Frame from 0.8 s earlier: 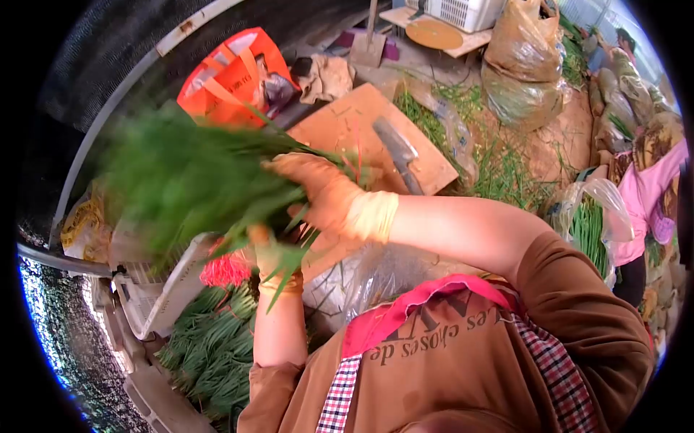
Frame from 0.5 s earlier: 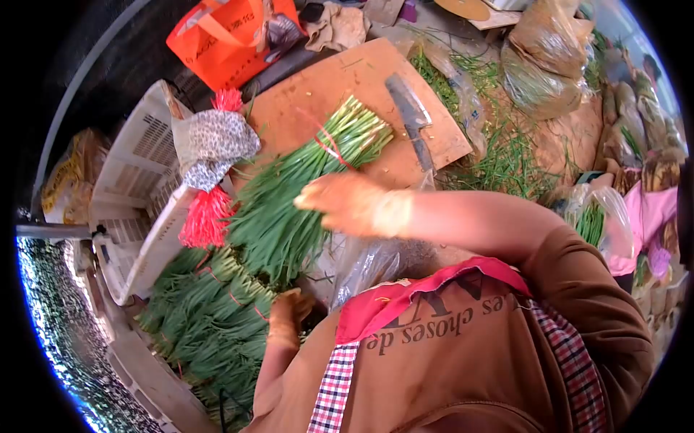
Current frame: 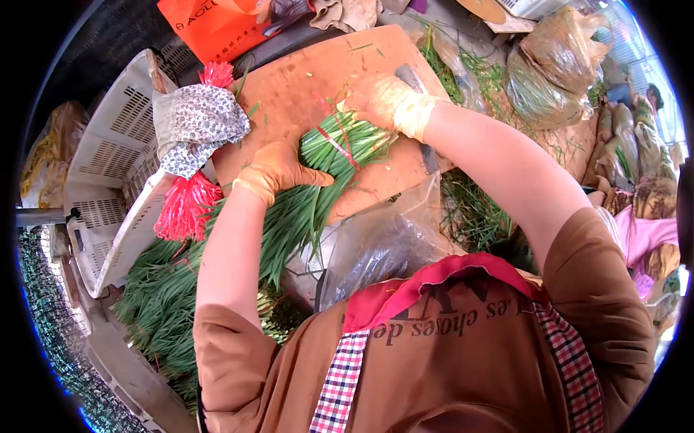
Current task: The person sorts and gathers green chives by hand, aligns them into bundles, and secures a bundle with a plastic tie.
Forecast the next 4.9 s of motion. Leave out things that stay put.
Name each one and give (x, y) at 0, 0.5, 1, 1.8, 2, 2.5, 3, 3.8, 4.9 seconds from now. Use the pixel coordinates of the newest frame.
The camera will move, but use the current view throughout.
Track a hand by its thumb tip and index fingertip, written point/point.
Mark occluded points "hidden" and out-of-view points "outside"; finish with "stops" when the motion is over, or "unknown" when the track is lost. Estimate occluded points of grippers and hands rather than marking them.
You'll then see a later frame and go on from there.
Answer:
bundle of green chives: (304, 193) (304, 184) (316, 185) (331, 191) (307, 188) (305, 174) (311, 178) (336, 171) (326, 170)
red plastic tie: (339, 147) (339, 147) (339, 147) (381, 176) (390, 173) (408, 169) hidden hidden (438, 151)
left hand: (320, 179)/(308, 140) (301, 179)/(319, 135) (351, 148)/(348, 133) (364, 203)/(346, 118) (373, 197)/(351, 125) (369, 170)/(351, 101) (367, 163)/(353, 113) (405, 168)/(372, 93) (375, 112)/(358, 101)
right hand: (356, 116)/(346, 108) (469, 19)/(465, 14) (382, 137)/(385, 128) (378, 183)/(370, 174) (387, 184)/(382, 196) (401, 176)/(398, 186) (411, 182)/(395, 169) (399, 119)/(402, 110) (394, 110)/(393, 104)

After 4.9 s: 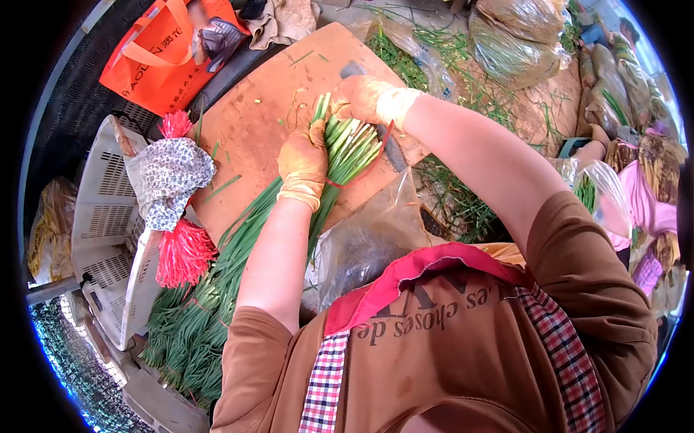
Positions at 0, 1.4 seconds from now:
bundle of green chives: (287, 195) (304, 187)
left hand: (319, 126)/(303, 118) (374, 175)/(328, 106)
right hand: (341, 116)/(340, 110) (505, 80)/(507, 77)

